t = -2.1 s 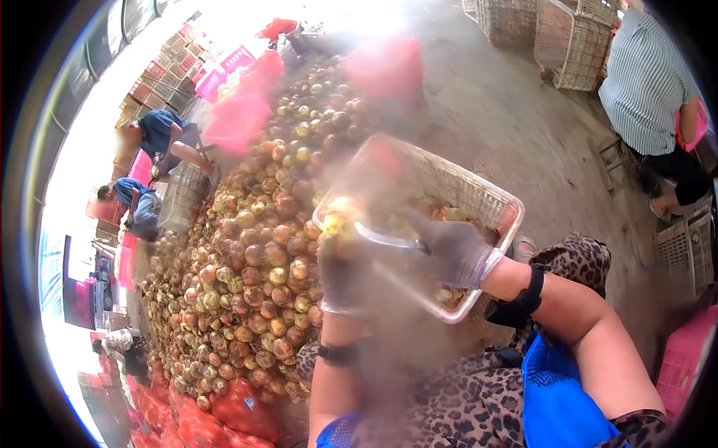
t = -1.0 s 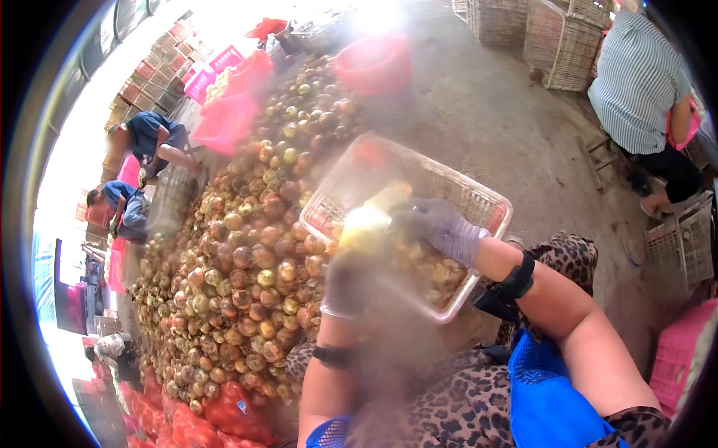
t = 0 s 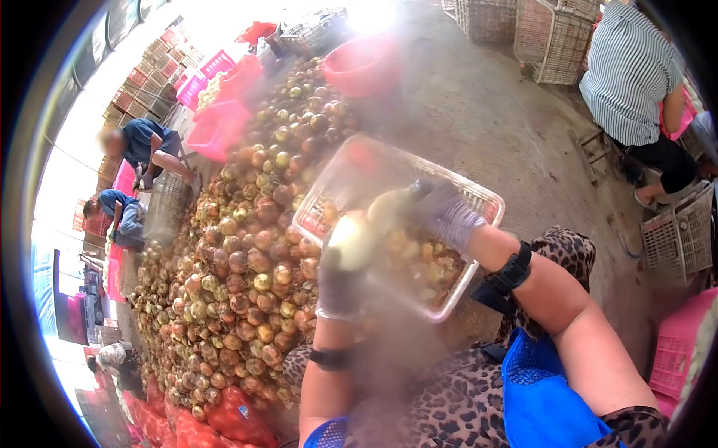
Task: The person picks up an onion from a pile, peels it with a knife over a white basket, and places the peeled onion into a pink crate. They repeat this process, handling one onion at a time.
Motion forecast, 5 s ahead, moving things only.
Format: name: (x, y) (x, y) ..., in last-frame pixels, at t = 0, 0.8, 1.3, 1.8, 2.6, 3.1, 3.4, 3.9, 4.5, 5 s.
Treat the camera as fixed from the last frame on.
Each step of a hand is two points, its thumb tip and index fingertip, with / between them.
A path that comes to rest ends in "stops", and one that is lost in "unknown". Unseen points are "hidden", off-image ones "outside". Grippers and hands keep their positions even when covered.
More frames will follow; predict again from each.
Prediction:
onion with white flesh: (352, 241) (369, 261) (369, 235) (357, 240) (342, 244) (353, 235) (353, 236) (350, 238) (358, 232) (344, 245)
curved knife: (406, 183) (417, 181) (424, 181) (391, 231) hidden hidden hidden hidden hidden (373, 206)
left hand: (334, 248)/(360, 219) (375, 272)/(370, 234) (357, 245)/(385, 227) (389, 266)/(329, 214) (369, 268)/(319, 220) (324, 243)/(343, 219) (327, 250)/(329, 214) (330, 255)/(358, 230) (350, 240)/(362, 215) (362, 264)/(328, 220)
right hand: (395, 207)/(405, 191) (400, 253)/(395, 239) (402, 198)/(407, 187) (386, 257)/(380, 237) (394, 225)/(387, 206) (380, 252)/(374, 218) (381, 262)/(372, 243) (385, 263)/(371, 260) (383, 248)/(374, 228) (380, 239)/(373, 222)

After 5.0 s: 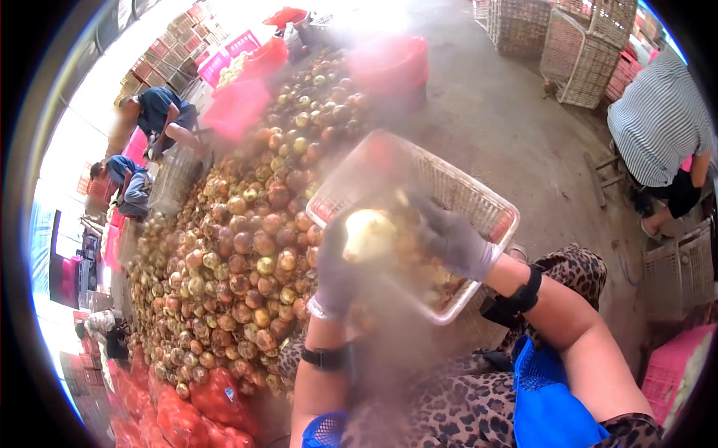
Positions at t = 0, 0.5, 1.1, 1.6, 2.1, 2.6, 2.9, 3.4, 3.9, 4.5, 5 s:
onion with white flesh: (369, 235) (381, 242) (394, 256) (361, 248) (392, 240) (376, 238) (354, 236) (391, 229) (369, 227) (385, 234) (212, 331)
curved knife: (404, 199) (403, 215) (402, 232) (419, 209) (408, 217) (444, 178) (414, 206) (430, 186) (446, 164) (401, 214) hidden
left hand: (386, 257)/(355, 208) (397, 259)/(373, 215) (406, 287)/(390, 228) (303, 248)/(361, 219) (399, 244)/(380, 211) (325, 227)/(379, 216) (311, 227)/(356, 210) (410, 239)/(382, 210) (323, 219)/(371, 209) (394, 232)/(373, 213) (173, 334)/(203, 299)
right hand: (408, 233)/(401, 215) (410, 255)/(403, 247) (416, 250)/(412, 240) (419, 231)/(421, 225) (415, 249)/(411, 233) (436, 226)/(422, 219) (418, 228)/(420, 214) (409, 243)/(407, 221) (438, 219)/(421, 205) (411, 243)/(411, 234) (423, 220)/(425, 213)

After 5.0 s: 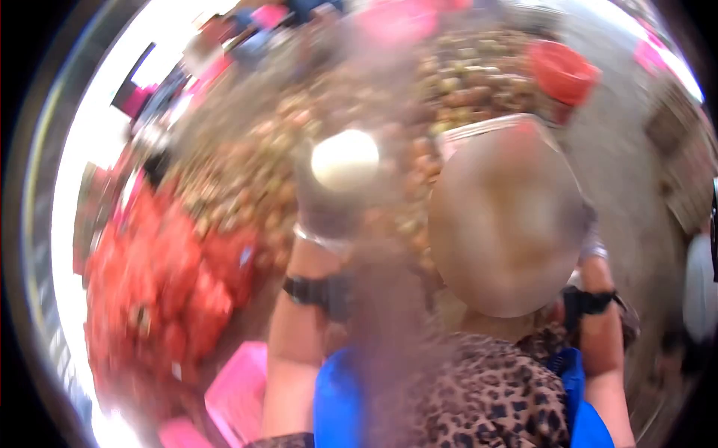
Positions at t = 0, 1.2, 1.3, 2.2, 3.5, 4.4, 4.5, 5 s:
curved knife: hidden (558, 238) (553, 230) (493, 163) (534, 200) (529, 206) (526, 208) (548, 185)
yellow-green onion: hidden hidden hidden (401, 187) (518, 161) (513, 184) (521, 182) (528, 203)
left hand: (298, 137)/(359, 127) (321, 293)/(336, 295) (319, 268)/(323, 269) (386, 170)/(404, 165) (523, 171)/(525, 149) (509, 178)/(515, 172) (526, 187)/(523, 169) (521, 170)/(534, 198)
right hand: (557, 200)/(558, 198) (550, 263)/(551, 259) (546, 256)/(547, 250) (494, 198)/(491, 187) (538, 218)/(541, 220) (553, 229)/(552, 234) (539, 229)/(536, 232) (551, 206)/(553, 188)

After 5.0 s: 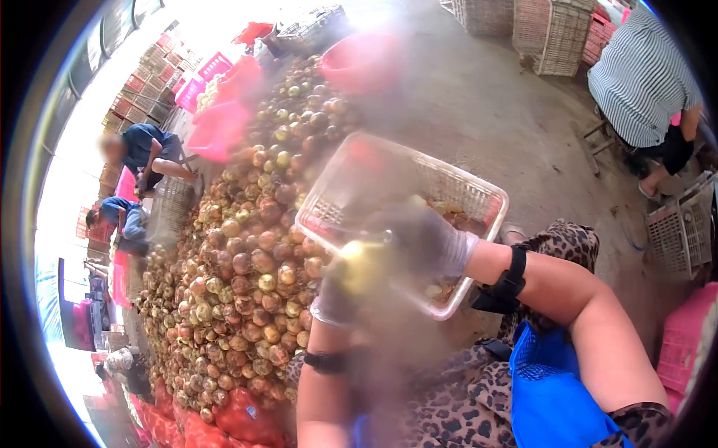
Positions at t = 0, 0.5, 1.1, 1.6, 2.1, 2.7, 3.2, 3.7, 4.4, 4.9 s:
curved knife: (365, 235) (397, 171) (388, 213) (376, 236) (383, 235) (366, 238) (366, 231) (392, 207) (396, 188) (406, 198)
yellow-green onion: (365, 262) (373, 247) (360, 226) (367, 234) (326, 230) (306, 222) (321, 223) (351, 220) (372, 224) (385, 224)
left hand: (327, 251)/(375, 242) (365, 261)/(372, 227) (339, 234)/(367, 212) (388, 247)/(371, 213) (342, 247)/(310, 206) (292, 240)/(318, 205) (330, 232)/(332, 211) (342, 237)/(363, 203) (367, 236)/(357, 197) (391, 244)/(366, 205)
right hand: (384, 250)/(372, 232) (398, 214)/(397, 220) (392, 239)/(385, 216) (407, 249)/(399, 219) (400, 251)/(389, 240) (373, 257)/(375, 237) (372, 255)/(369, 244) (390, 214)/(384, 222) (393, 209)/(377, 215) (388, 217)/(389, 217)

